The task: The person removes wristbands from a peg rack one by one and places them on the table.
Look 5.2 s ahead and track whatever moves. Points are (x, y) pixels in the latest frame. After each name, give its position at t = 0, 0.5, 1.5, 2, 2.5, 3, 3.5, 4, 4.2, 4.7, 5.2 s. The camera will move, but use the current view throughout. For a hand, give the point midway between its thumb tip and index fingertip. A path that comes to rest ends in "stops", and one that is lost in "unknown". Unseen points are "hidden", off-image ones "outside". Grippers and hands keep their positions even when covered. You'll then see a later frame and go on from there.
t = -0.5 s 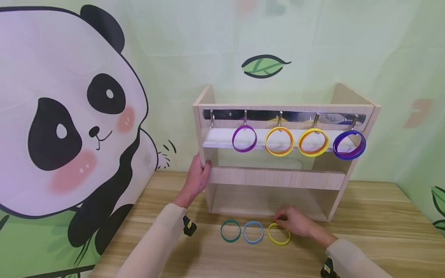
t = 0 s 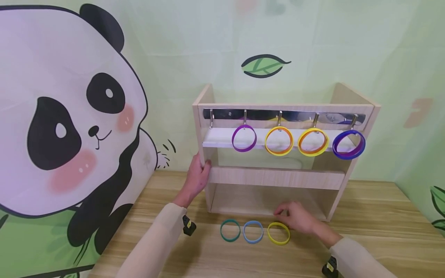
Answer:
right hand: (268, 209) (266, 201) (258, 173) (254, 153) (247, 139) (244, 132) (242, 132) (242, 133) (243, 132) stops

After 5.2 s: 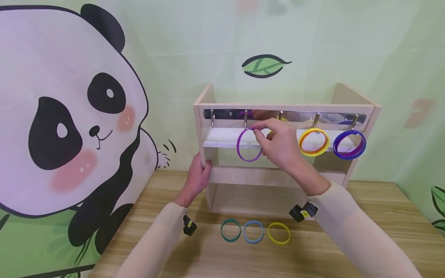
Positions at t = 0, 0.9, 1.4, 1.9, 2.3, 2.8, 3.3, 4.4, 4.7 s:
purple wristband: (250, 144) (264, 168) (271, 181) (280, 196) (287, 206) (297, 219) (302, 230) (306, 237) (305, 235)
right hand: (247, 131) (260, 152) (265, 165) (273, 180) (279, 190) (289, 201) (293, 211) (294, 219) (292, 218)

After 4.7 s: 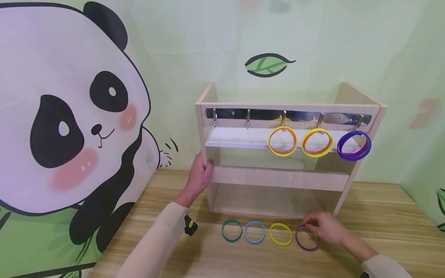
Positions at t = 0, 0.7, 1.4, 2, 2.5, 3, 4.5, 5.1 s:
right hand: (294, 219) (294, 219) (294, 212) (290, 198) (292, 179) (292, 153) (280, 131) (280, 131)

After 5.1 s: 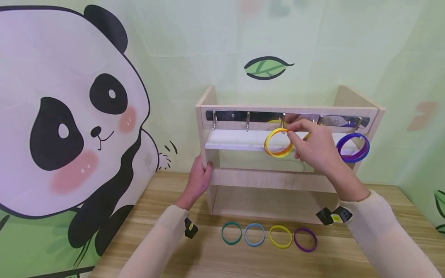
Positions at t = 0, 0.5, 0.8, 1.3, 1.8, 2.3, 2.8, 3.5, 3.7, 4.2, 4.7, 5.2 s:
yellow wristband: (278, 143) (280, 144) (281, 144) (281, 144) (282, 145) (282, 147) (281, 157) (275, 187) (272, 195) (264, 219) (253, 242) (245, 255)
right hand: (279, 133) (279, 134) (279, 134) (279, 132) (279, 131) (279, 133) (279, 142) (268, 169) (266, 177) (256, 199) (248, 221) (239, 234)

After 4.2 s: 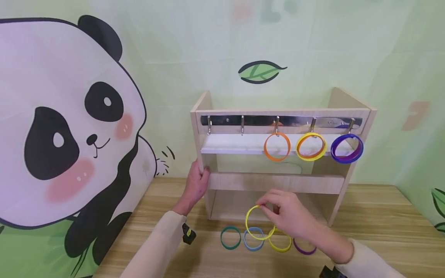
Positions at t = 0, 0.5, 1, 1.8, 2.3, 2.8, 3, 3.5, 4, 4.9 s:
yellow wristband: (261, 222) (251, 245) (243, 259) (235, 263) stops
right hand: (253, 202) (246, 224) (238, 237) (232, 244) (232, 246) (236, 234) (239, 225) (250, 202) (261, 184) (280, 142)

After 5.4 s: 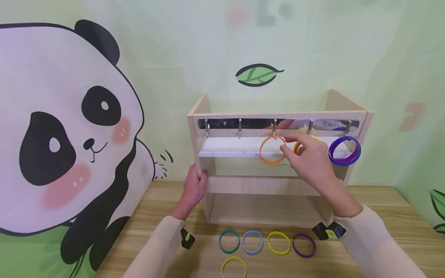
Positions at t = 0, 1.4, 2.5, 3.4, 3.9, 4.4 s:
orange wristband: (273, 150) (279, 152) (282, 178) (299, 207) (310, 220) (320, 226)
right hand: (275, 141) (277, 139) (276, 161) (289, 189) (300, 202) (309, 209)

